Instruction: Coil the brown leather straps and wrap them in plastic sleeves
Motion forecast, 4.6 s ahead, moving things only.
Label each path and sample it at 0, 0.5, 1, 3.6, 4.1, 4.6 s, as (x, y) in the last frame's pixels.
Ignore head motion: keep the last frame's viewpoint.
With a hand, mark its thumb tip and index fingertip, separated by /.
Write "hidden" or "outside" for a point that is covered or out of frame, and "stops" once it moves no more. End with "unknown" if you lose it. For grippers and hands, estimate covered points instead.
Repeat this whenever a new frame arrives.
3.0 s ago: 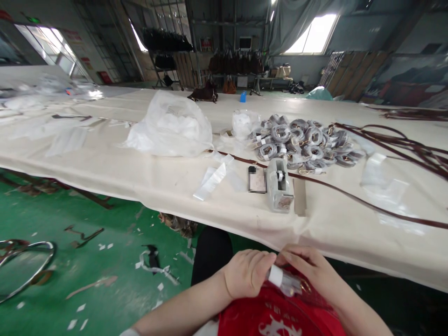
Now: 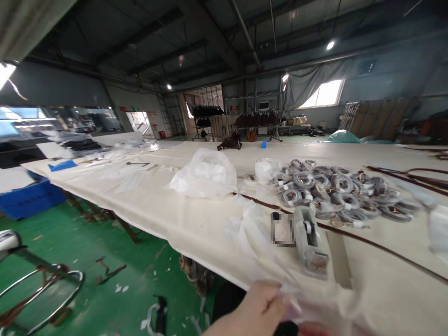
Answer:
brown leather strap: (357, 237) (357, 237) (357, 237) (256, 204) (315, 194) (339, 225)
clear plastic sleeve: (301, 306) outside (306, 331) hidden hidden (269, 313)

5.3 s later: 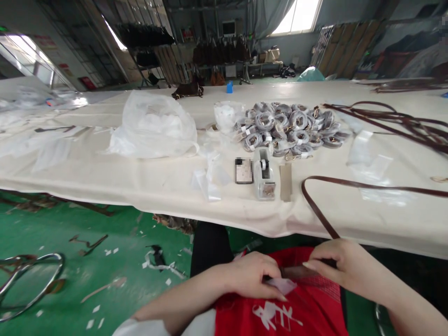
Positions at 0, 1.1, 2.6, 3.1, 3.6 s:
brown leather strap: (323, 222) (310, 220) (375, 189) (362, 186) (352, 183)
clear plastic sleeve: (281, 285) (277, 281) (259, 248) (257, 250) (267, 263)
left hand: (291, 311)/(276, 297) (282, 300)/(269, 291) (262, 261)/(253, 256) (261, 262)/(254, 255) (268, 269)/(271, 267)
right hand: (303, 262)/(318, 277) (271, 252)/(267, 251) (329, 239)/(320, 234) unknown

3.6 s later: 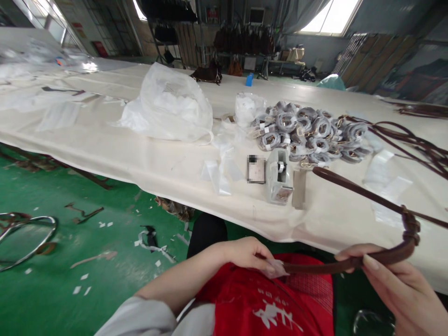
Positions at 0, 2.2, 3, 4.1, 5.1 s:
brown leather strap: (392, 205) (337, 226) (327, 233) (303, 253) (315, 257)
clear plastic sleeve: (275, 269) (280, 259) (285, 259) (286, 260) (311, 259)
left hand: (277, 276)/(278, 273) (285, 253)/(277, 271) (293, 269)/(289, 273) (290, 251)/(278, 270) (320, 247)/(309, 271)
right hand: (363, 257)/(346, 259) (314, 239)/(303, 232) (296, 250)/(288, 240) (299, 249)/(289, 238) (372, 226)/(338, 215)

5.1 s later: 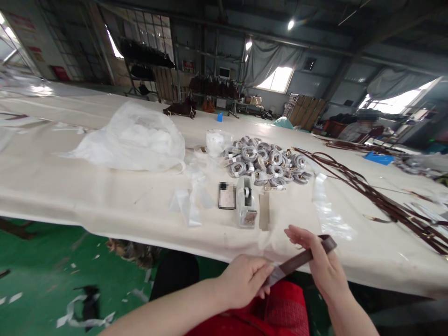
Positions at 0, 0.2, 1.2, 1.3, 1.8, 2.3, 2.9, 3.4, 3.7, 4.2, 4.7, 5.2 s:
brown leather strap: (274, 275) (248, 292) (292, 275) (273, 287) (244, 283) (255, 278) (246, 263) (256, 263) (260, 263) (251, 272) (235, 262) (251, 266)
clear plastic sleeve: (272, 278) (248, 293) (292, 275) (273, 287) (244, 283) (255, 278) (246, 263) (256, 263) (260, 263) (251, 272) (235, 262) (251, 266)
left hand: (275, 264)/(272, 292) (305, 239)/(298, 269) (356, 196)/(334, 226) (330, 216)/(321, 239) (229, 268)/(245, 290) (240, 292)/(245, 304) (232, 238)/(240, 245) (240, 254)/(244, 238) (249, 275)/(248, 266) (246, 257)/(256, 288) unknown
right hand: (308, 237)/(289, 231) (314, 220)/(293, 214) (379, 181)/(320, 182) (326, 248)/(294, 242) (258, 277)/(250, 276) (271, 275)/(260, 268) (245, 280)/(241, 283) unknown

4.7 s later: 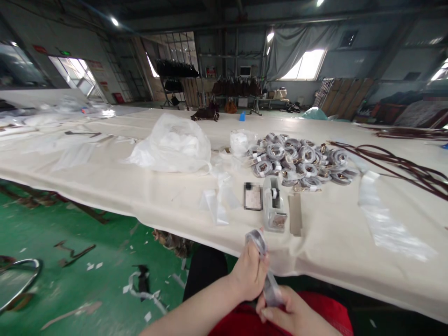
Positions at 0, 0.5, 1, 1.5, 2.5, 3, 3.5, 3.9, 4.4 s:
brown leather strap: (265, 266) (283, 273) (270, 270) (268, 261) (268, 247) (261, 234) (263, 241) (280, 289) (266, 268)
clear plastic sleeve: (265, 266) (283, 273) (270, 270) (268, 261) (268, 247) (261, 234) (263, 241) (280, 289) (266, 268)
right hand: (263, 314)/(261, 320) (291, 267)/(292, 274) (268, 283)/(266, 297) (290, 296)/(282, 300) (263, 283)/(258, 291) (272, 272)/(262, 286) (286, 303)/(280, 312) (296, 291)/(289, 285) (281, 280)/(268, 290)

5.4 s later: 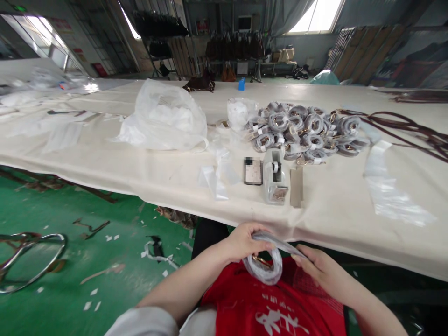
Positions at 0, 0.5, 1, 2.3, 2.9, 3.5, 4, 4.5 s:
brown leather strap: (264, 258) (250, 248) (262, 227) (275, 275) (273, 278) (278, 284) (279, 286) (276, 280)
clear plastic sleeve: (264, 258) (250, 248) (262, 227) (275, 275) (273, 278) (278, 284) (279, 286) (276, 280)
left hand: (278, 246)/(273, 236) (262, 234)/(259, 223) (251, 207)/(251, 207) (272, 260)/(280, 256) (272, 260)/(281, 259) (274, 266)/(283, 265) (275, 267)/(285, 269) (284, 263)/(281, 268)
right hand: (292, 255)/(297, 266) (296, 257)/(300, 266) (265, 239)/(261, 243) (276, 274)/(272, 258) (272, 276)/(269, 261) (272, 278)/(274, 265) (274, 286)/(273, 267) (294, 247)/(291, 249)

